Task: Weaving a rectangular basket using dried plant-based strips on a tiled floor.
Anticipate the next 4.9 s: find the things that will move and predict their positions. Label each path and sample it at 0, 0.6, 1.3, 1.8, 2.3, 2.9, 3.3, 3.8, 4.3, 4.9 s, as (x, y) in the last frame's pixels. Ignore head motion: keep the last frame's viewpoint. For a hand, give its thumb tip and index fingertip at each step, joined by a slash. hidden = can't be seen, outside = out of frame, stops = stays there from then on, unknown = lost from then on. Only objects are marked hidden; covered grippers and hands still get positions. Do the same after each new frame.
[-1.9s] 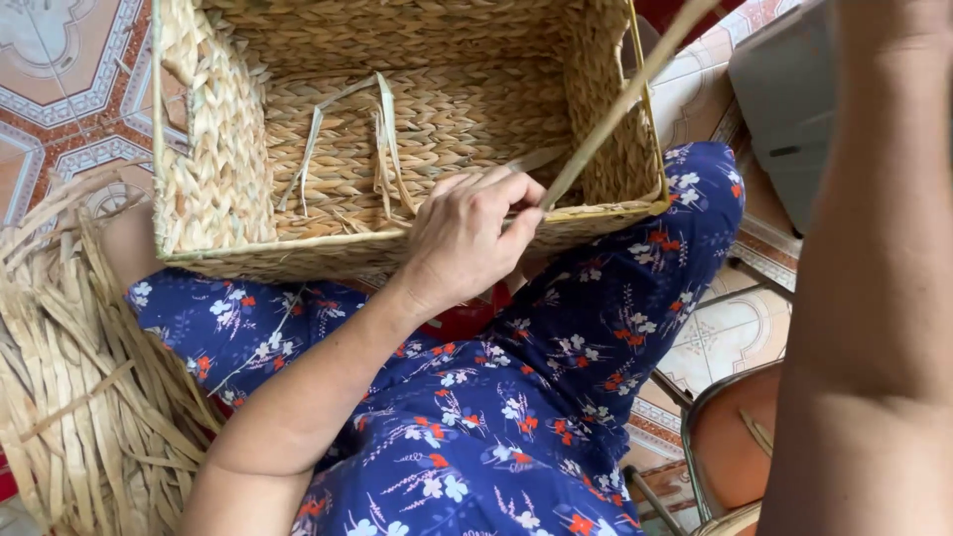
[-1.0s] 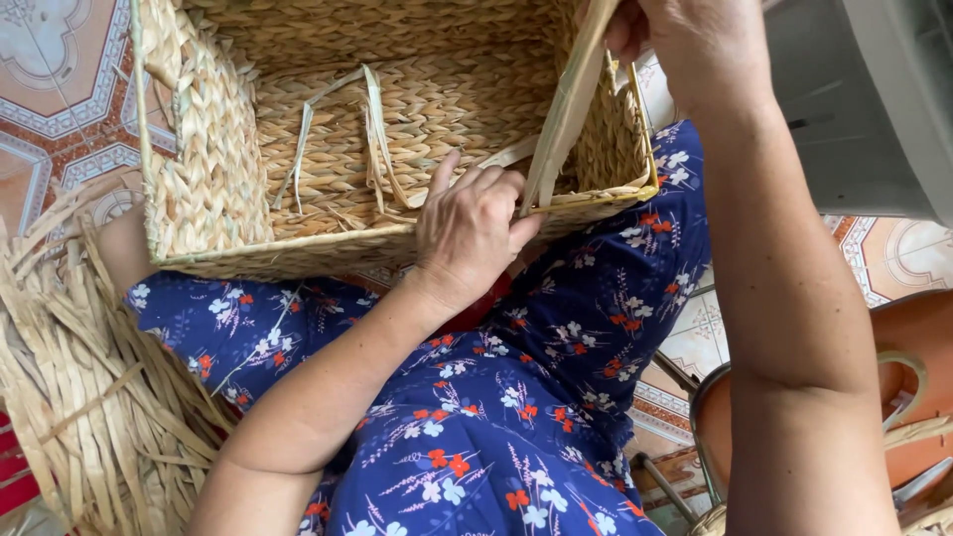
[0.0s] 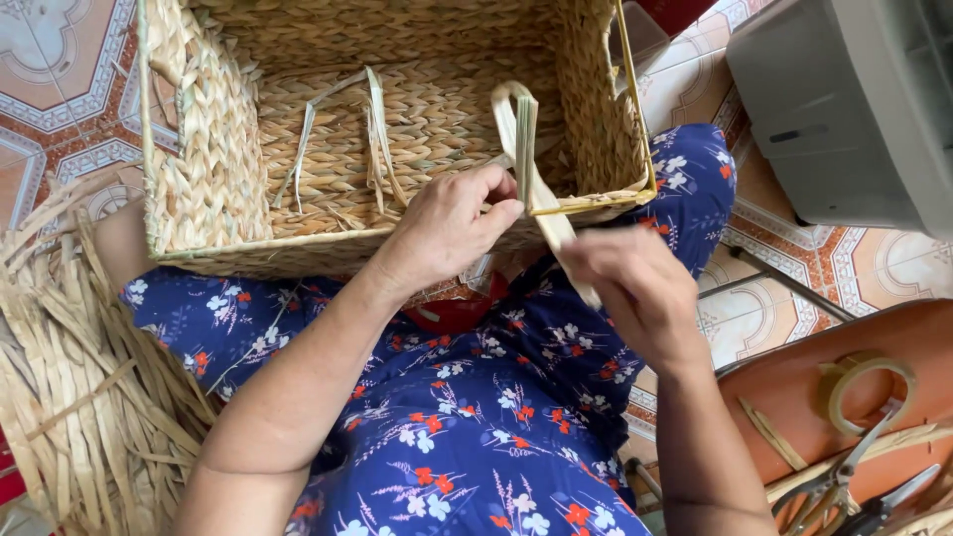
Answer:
long dried plant strip: (529, 171) (562, 336) (554, 386) (605, 71) (630, 84) (589, 69) (571, 77) (579, 80) (549, 104) (628, 367)
left hand: (518, 202)/(508, 205) (517, 196)/(504, 197) (542, 199)/(526, 199) (544, 212)/(523, 209) (543, 222)/(526, 211) (542, 222)/(524, 195) (546, 213)/(526, 199) (535, 218)/(529, 195) (541, 203)/(521, 202) (540, 202)/(522, 209)
right hand: (590, 274)/(583, 262) (538, 268)/(530, 250) (607, 436)/(576, 416) outside outside outside/(588, 27) (607, 1)/(587, 35) (570, 57)/(564, 86) (586, 176)/(583, 152) (782, 460)/(786, 489)

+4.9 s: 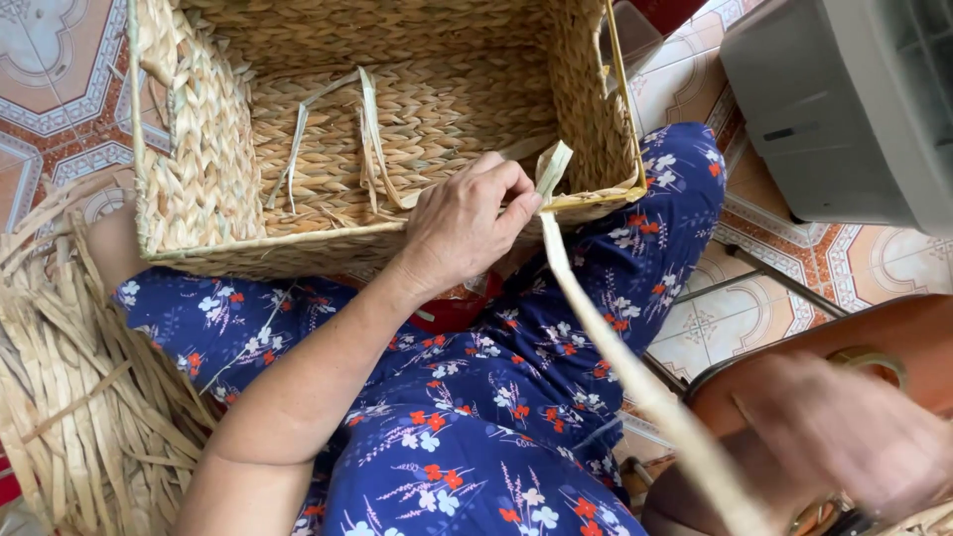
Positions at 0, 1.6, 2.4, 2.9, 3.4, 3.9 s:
long dried plant strip: (625, 365) (590, 67) (635, 88) (555, 113) (607, 293) (593, 377)
left hand: (537, 198)/(518, 205) (547, 191)/(535, 200) (559, 218)/(544, 184) (547, 198)/(522, 201) (547, 191)/(530, 191) (540, 181)/(525, 191)
right hand: (780, 460)/(784, 489) outside outside/(634, 25) (657, 111)/(655, 79) (689, 365)/(685, 373) (580, 275)/(582, 251)

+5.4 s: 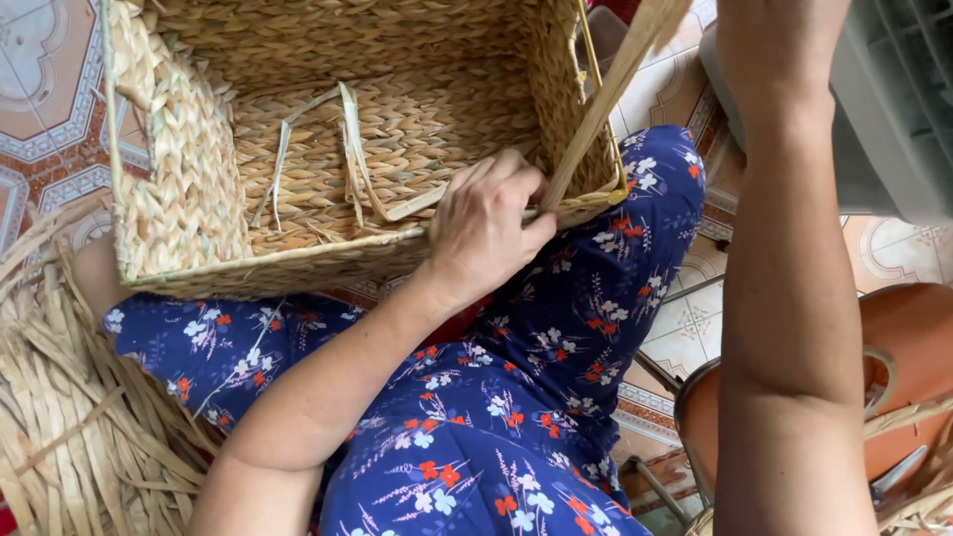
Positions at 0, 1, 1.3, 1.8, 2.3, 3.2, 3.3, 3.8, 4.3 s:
long dried plant strip: (618, 82) (590, 80) (599, 82) (584, 92) (543, 138) (743, 265) (737, 270) (550, 88) (648, 84)
left hand: (551, 216)/(531, 199) (554, 215)/(539, 195) (552, 217)/(538, 193) (553, 204)/(540, 189) (552, 197)/(529, 195) (548, 234)/(545, 209) (541, 218)/(541, 204) (558, 201)/(537, 201) (577, 219)/(558, 193)
right hand: outside (588, 35)/(580, 60) (589, 61)/(587, 80) (566, 126)/(560, 145) (574, 244)/(577, 236) (674, 267)/(663, 260) (681, 271)/(672, 254) outside outside

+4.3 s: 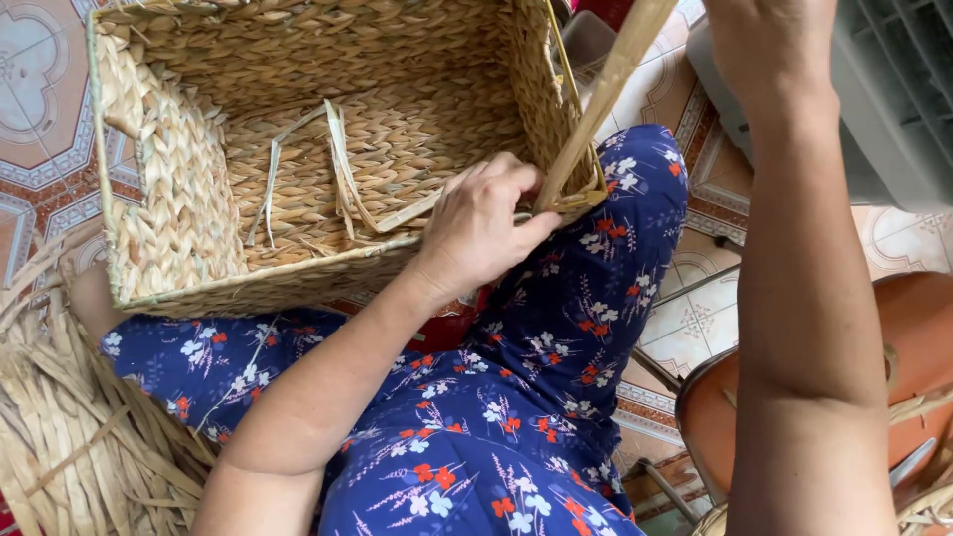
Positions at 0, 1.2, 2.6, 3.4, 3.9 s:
long dried plant strip: (614, 82) (584, 86) (525, 111) (574, 308) (548, 335)
left hand: (555, 219)/(535, 194) (552, 213)/(532, 193) (527, 187)/(512, 198) stops
right hand: outside (586, 29)/(568, 48) (552, 235)/(556, 222) (590, 356)/(594, 356) (557, 258)/(529, 245)

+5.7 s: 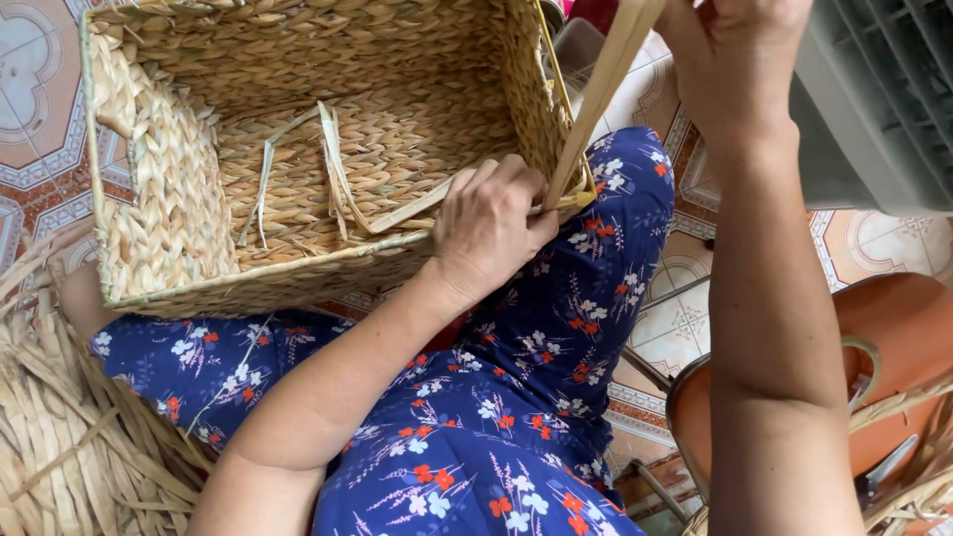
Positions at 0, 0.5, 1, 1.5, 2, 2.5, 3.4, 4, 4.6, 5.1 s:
rectangular woven basket: (343, 143) (350, 137) (357, 136) (350, 138) (342, 140) (342, 141) (340, 146) (326, 144) (363, 154) (393, 147)
long dried plant strip: (608, 74) (603, 101) (599, 80) (573, 84) (536, 115) (572, 226) (732, 321) (728, 203) (609, 66) (628, 89)
left hand: (553, 215)/(536, 203) (558, 210)/(535, 190) (556, 214)/(536, 174) (547, 219)/(535, 182) (551, 203)/(528, 199) (550, 196)/(525, 199) (549, 226)/(541, 209) (563, 214)/(543, 217) (556, 195)/(556, 203) (583, 191)/(581, 190)
right hand: outside (615, 78)/(590, 71) (577, 86)/(567, 88) (547, 112)/(546, 121) (603, 151)/(601, 123) (636, 267)/(632, 267) (698, 293)/(663, 283) (679, 175)/(656, 157) (603, 63)/(600, 56) (650, 68)/(640, 39)

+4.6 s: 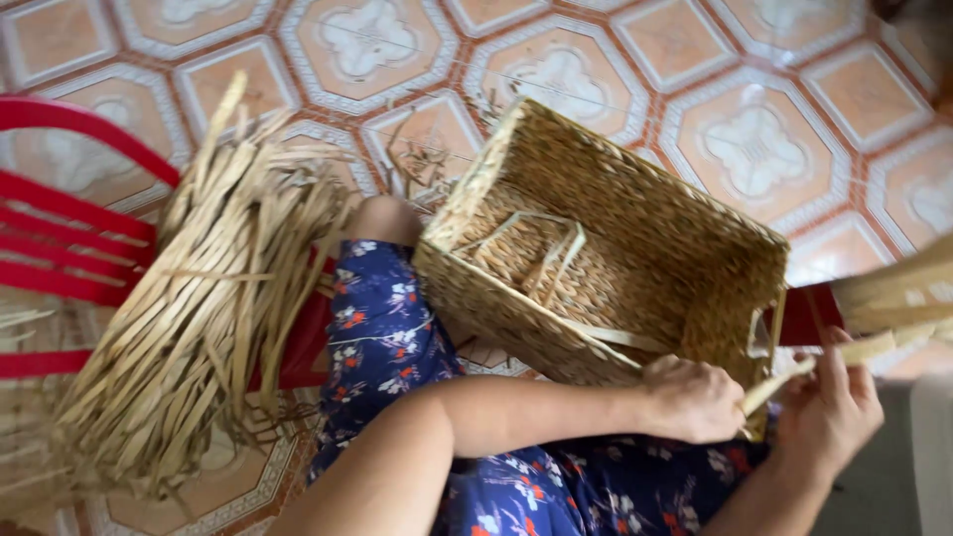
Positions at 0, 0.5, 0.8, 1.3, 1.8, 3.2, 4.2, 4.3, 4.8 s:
rectangular woven basket: (603, 268) (618, 278) stops
long dried plant strip: (834, 357) (827, 380) (823, 380) (840, 389) (842, 392) (839, 388) (846, 390) stops
left hand: (731, 407)/(719, 411) (750, 421)/(739, 417) stops
right hand: (831, 352)/(830, 345) (858, 381)/(862, 357) (842, 385)/(869, 344) (876, 376)/(896, 365) (878, 380)/(886, 364) (885, 378)/(880, 356) (884, 384)/(875, 363) (880, 385)/(871, 366) (868, 385)/(864, 366)

